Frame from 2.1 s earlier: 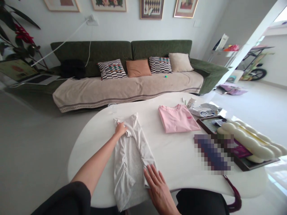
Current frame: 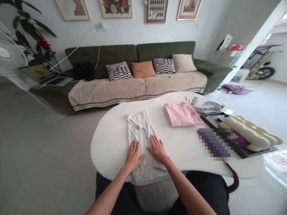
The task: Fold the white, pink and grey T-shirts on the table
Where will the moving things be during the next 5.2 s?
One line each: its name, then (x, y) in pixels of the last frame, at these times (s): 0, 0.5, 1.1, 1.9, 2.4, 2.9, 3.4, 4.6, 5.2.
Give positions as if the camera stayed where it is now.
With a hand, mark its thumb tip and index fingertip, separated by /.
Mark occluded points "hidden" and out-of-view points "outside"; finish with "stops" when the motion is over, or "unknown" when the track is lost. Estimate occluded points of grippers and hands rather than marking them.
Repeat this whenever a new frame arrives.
grey T-shirt with blue lettering: (143, 146) (143, 148) (144, 150) (144, 144) (143, 144) (144, 143) (142, 158) (153, 145) (151, 149)
left hand: (144, 153)/(139, 141) (134, 186)/(142, 168) (133, 150)/(135, 151) (136, 132)/(135, 125) (142, 138)/(141, 130) (142, 148)/(139, 139) (133, 139)/(131, 136) (143, 140)/(146, 137) (159, 173)/(157, 161)
right hand: (149, 146)/(150, 136) (169, 177)/(157, 162) (159, 144)/(158, 144) (148, 132)/(148, 125) (144, 139)/(144, 131) (144, 151)/(146, 142) (150, 149)/(150, 143) (151, 167)/(147, 158) (167, 149)/(167, 152)

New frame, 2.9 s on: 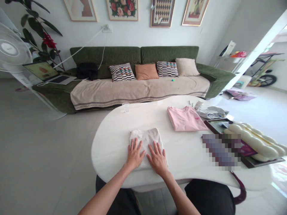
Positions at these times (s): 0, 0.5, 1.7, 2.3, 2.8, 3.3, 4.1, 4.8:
grey T-shirt with blue lettering: (147, 148) (145, 163) (157, 150) (155, 154) (162, 156) (178, 161) (166, 144) (156, 129)
pink T-shirt: (185, 119) (185, 119) (185, 119) (185, 119) (185, 119) (185, 119) (185, 119) (154, 126)
left hand: (145, 153)/(142, 143) (136, 142)/(134, 139) (147, 144)/(150, 141) (163, 181)/(161, 168) (150, 165)/(147, 155) (166, 158)/(169, 156) (168, 145)/(166, 142) (114, 142)/(116, 140)
right hand: (147, 156)/(149, 146) (153, 154)/(153, 147) (155, 173)/(150, 164) (171, 155)/(171, 158) (179, 163)/(180, 159) (193, 158)/(189, 154) unknown

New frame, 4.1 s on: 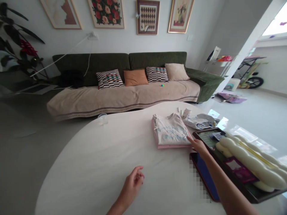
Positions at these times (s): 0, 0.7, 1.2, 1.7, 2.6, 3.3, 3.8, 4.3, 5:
grey T-shirt with blue lettering: (125, 190) (111, 165) (56, 200) outside hidden hidden hidden hidden hidden
pink T-shirt: (171, 146) (96, 170) outside (84, 175) stops
white T-shirt: hidden (126, 129) (73, 167) (52, 181) outside outside (146, 137) (147, 175) (147, 171)
white shirt with navy collar: hidden (115, 146) (94, 173) (67, 177) stops
left hand: (144, 176)/(144, 168) (61, 180)/(71, 173) (39, 201)/(46, 191) (26, 201)/(32, 182) outside unknown

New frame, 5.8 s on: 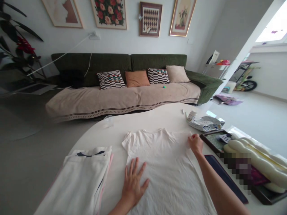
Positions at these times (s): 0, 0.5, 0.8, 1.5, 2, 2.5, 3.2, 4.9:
white T-shirt: (164, 170) (158, 167) (161, 165) (164, 164) (164, 164) (163, 171) (159, 168) (161, 173)
right hand: (191, 137)/(191, 136) (169, 139)/(166, 132) (165, 136)/(169, 131) (137, 140)/(138, 134) (129, 141)/(133, 132) (143, 146)/(146, 138) (180, 187)/(183, 171) outside

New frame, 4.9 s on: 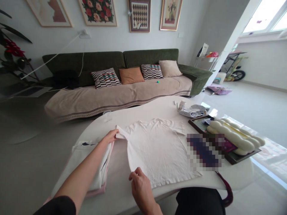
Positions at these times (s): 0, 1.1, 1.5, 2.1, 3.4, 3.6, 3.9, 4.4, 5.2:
white T-shirt: (155, 152) (164, 153) (165, 153) (162, 152) stops
smartphone with purple strap: (203, 152) (203, 152) (203, 152) (198, 146) (203, 154) stops
left hand: (121, 133)/(120, 132) (145, 123)/(145, 120) (141, 128)/(141, 123) unknown
right hand: (137, 182)/(130, 180) (153, 184)/(147, 173) (157, 190)/(150, 181) (198, 153)/(210, 149) (211, 153)/(210, 152) (213, 149)/(210, 153) (215, 158)/(211, 152) (212, 161)/(210, 152) (213, 157)/(211, 150)

